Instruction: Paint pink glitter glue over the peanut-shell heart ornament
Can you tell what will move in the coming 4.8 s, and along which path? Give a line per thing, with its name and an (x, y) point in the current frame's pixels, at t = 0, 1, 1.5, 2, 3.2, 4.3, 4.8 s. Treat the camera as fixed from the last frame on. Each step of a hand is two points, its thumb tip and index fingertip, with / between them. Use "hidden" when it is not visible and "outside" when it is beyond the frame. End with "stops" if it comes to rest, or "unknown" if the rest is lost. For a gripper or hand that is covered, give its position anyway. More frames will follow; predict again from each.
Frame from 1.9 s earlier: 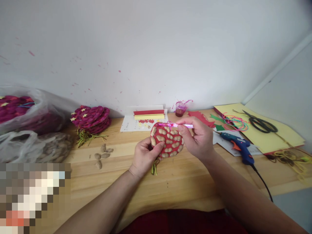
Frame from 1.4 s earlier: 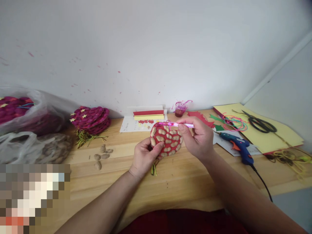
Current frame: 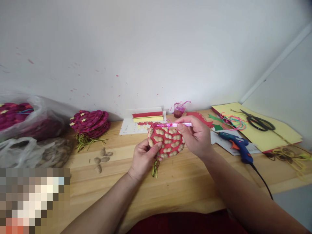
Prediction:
left hand: (162, 143)/(159, 147) (162, 142)/(155, 149) (162, 142)/(155, 149) (161, 141)/(154, 148) (160, 141)/(154, 147) (162, 142)/(156, 148) (163, 141)/(160, 139)

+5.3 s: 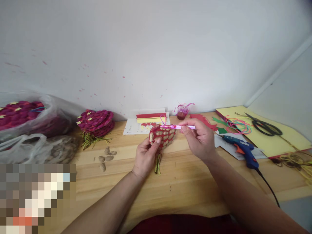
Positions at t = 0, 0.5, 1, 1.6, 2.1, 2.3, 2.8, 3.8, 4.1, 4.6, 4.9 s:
pink and white glue brush: (179, 127) (178, 131) (179, 133) (183, 127) (182, 126) (194, 113) (188, 102) (187, 110) (187, 110) (190, 107) (190, 106)
right hand: (183, 126)/(180, 126) (181, 134)/(179, 131) (183, 134)/(179, 132) (188, 126)/(183, 126) (188, 123)/(184, 123) (197, 109)/(194, 110) (187, 98)/(185, 101) (184, 107)/(184, 111) (185, 107)/(185, 110) (187, 105)/(187, 107) (188, 104)/(188, 106)

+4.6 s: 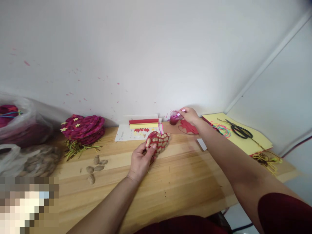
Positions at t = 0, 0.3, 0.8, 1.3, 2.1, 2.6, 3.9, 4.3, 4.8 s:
pink and white glue brush: (180, 113) (180, 112) (180, 112) (178, 114) (180, 110) (180, 112) (177, 143) stops
right hand: (177, 111)/(177, 113) (178, 110)/(179, 113) (178, 110)/(178, 113) (175, 111)/(176, 113) (178, 108)/(179, 110) (179, 110)/(178, 111) (178, 144)/(177, 140) stops

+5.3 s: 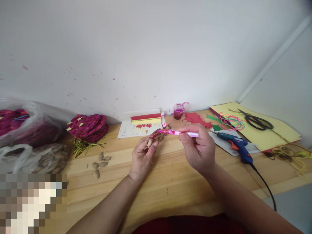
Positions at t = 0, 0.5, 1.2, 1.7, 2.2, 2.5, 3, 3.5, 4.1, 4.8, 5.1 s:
peanut-shell heart ornament: (159, 135) (159, 136) (159, 137) (160, 137) (160, 137) (160, 138) (160, 138) (162, 140) (162, 141) (163, 141) (164, 143)
pink and white glue brush: (178, 133) (178, 133) (179, 133) (177, 134) (174, 137) (174, 137) (176, 134) stops
left hand: (157, 143)/(158, 137) (157, 143)/(159, 139) (158, 143)/(159, 143) (158, 143)/(158, 146) (159, 143)/(159, 146) (159, 143)/(159, 147) (159, 143)/(159, 145) stops
right hand: (181, 134)/(179, 131) (180, 134)/(179, 131) (181, 134)/(180, 131) (179, 137)/(177, 133) (177, 138)/(175, 134) (176, 138)/(175, 135) (178, 136)/(177, 133) (179, 134)/(177, 130) stops

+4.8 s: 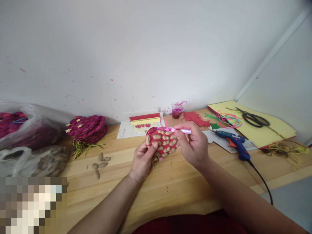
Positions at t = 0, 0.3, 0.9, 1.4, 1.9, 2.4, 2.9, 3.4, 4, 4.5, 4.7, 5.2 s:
peanut-shell heart ornament: (162, 140) (163, 142) (165, 144) (166, 149) (165, 150) (165, 150) (165, 150) (165, 150) (165, 150) (163, 143) (161, 140) (160, 140)
left hand: (159, 143)/(159, 142) (158, 143)/(158, 143) (159, 143)/(158, 145) (159, 144)/(157, 147) (159, 144)/(156, 149) (159, 144)/(156, 149) (159, 145)/(156, 149) (158, 144)/(156, 150) (158, 144)/(157, 151) (157, 142)/(158, 141) stops

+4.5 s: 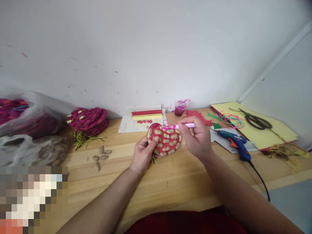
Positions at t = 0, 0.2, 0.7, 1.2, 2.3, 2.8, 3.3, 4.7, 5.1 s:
peanut-shell heart ornament: (165, 139) (163, 137) (162, 137) (163, 139) (159, 135) (158, 134) stops
pink and white glue brush: (178, 126) (178, 126) (178, 125) (179, 125) (175, 127) (174, 129) (176, 127) (188, 99) (184, 104)
left hand: (159, 138)/(159, 137) (161, 139)/(160, 137) (160, 138)/(159, 137) (157, 137)/(157, 137) (159, 138)/(158, 136) (159, 137)/(161, 135) (158, 137)/(160, 135) (155, 133)/(156, 131) (157, 134)/(157, 133)
right hand: (181, 124)/(180, 124) (180, 125)/(179, 124) (180, 125)/(180, 124) (181, 125)/(179, 124) (178, 129)/(176, 128) (178, 129)/(175, 127) (180, 126)/(177, 125) (187, 96)/(188, 99) (181, 102)/(183, 105)

